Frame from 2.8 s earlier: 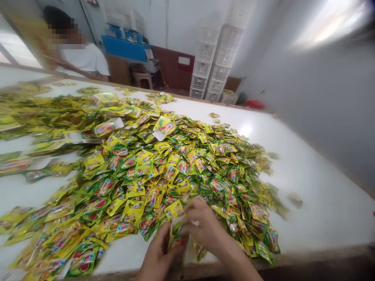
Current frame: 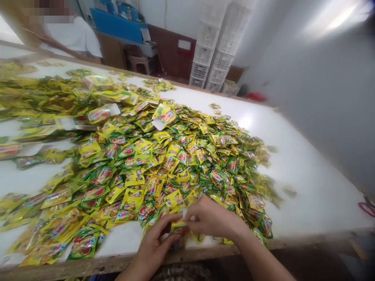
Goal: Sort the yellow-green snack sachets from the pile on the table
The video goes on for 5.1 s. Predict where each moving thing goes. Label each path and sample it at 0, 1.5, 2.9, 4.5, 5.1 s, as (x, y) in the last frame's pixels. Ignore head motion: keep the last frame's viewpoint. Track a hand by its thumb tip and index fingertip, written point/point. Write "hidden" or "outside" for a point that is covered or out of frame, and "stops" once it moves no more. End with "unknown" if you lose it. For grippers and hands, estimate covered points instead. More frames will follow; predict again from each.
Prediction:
left hand: (179, 233)/(182, 218) (180, 224)/(184, 215) (184, 233)/(183, 211) (175, 227)/(180, 218) (119, 228)/(117, 230)
right hand: (193, 222)/(188, 230) (187, 219)/(185, 220) (189, 215)/(187, 223) (194, 219)/(193, 220) (175, 203)/(185, 204)

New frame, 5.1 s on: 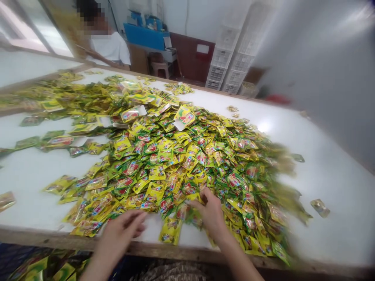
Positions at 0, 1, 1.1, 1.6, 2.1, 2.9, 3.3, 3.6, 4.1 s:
small yellow-green carton with white flap: (185, 117) (185, 117) (183, 116) (170, 170) (189, 221) (191, 231) (191, 232) (191, 230) (189, 229)
bunch of yellow-green snack sachets: (193, 208) (189, 212) (196, 209) (217, 199) (204, 211) (193, 216) (192, 218) hidden hidden
left hand: (145, 215)/(142, 216) (173, 158)/(173, 163) (183, 124)/(178, 120) (182, 170)/(182, 162) (201, 221)/(198, 202) (197, 223)/(199, 223) (196, 221)/(198, 208) (192, 227)/(196, 214) (187, 234)/(190, 218)
right hand: (193, 200)/(203, 202) (189, 216)/(194, 215) unknown

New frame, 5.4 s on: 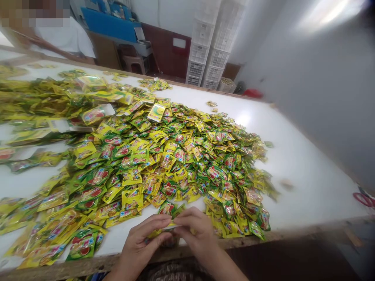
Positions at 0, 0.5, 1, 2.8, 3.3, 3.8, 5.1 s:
small yellow-green carton with white flap: (168, 233) (118, 231) hidden hidden hidden hidden hidden
small yellow-green carton with white flap: (81, 126) (81, 126) (81, 126) (81, 126) hidden hidden (189, 228)
bunch of yellow-green snack sachets: hidden (211, 213) (200, 218) hidden hidden (180, 238) (192, 214)
left hand: (167, 232)/(172, 223) (141, 222)/(142, 210) unknown
right hand: (177, 229)/(174, 222) (209, 205)/(207, 205) (199, 226)/(201, 225) unknown

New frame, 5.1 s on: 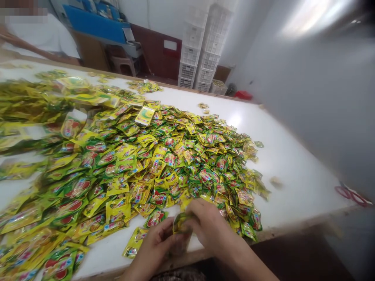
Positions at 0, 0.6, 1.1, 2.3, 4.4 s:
bunch of yellow-green snack sachets: (182, 222) (177, 227) (177, 231) hidden hidden
left hand: (185, 235)/(188, 225) (187, 232)/(187, 219) (185, 235)/(185, 216) (176, 221)/(177, 215) outside
right hand: (191, 221)/(188, 218) (184, 224)/(181, 228) (177, 248)/(182, 232) (185, 218)/(180, 216) (157, 224)/(165, 213)

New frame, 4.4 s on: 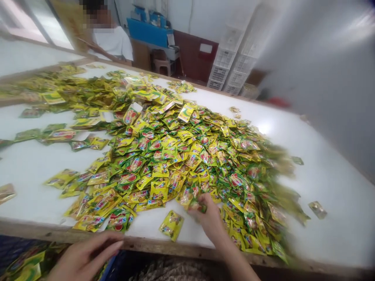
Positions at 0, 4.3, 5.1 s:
small yellow-green carton with white flap: (132, 115) (165, 168) (191, 225)
bunch of yellow-green snack sachets: (194, 203) (205, 168) (194, 210)
left hand: (124, 241)/(124, 235) (168, 172)/(163, 153) (201, 218)/(200, 210)
right hand: (189, 209)/(196, 202) (199, 170)/(199, 166) (195, 207)/(197, 205)

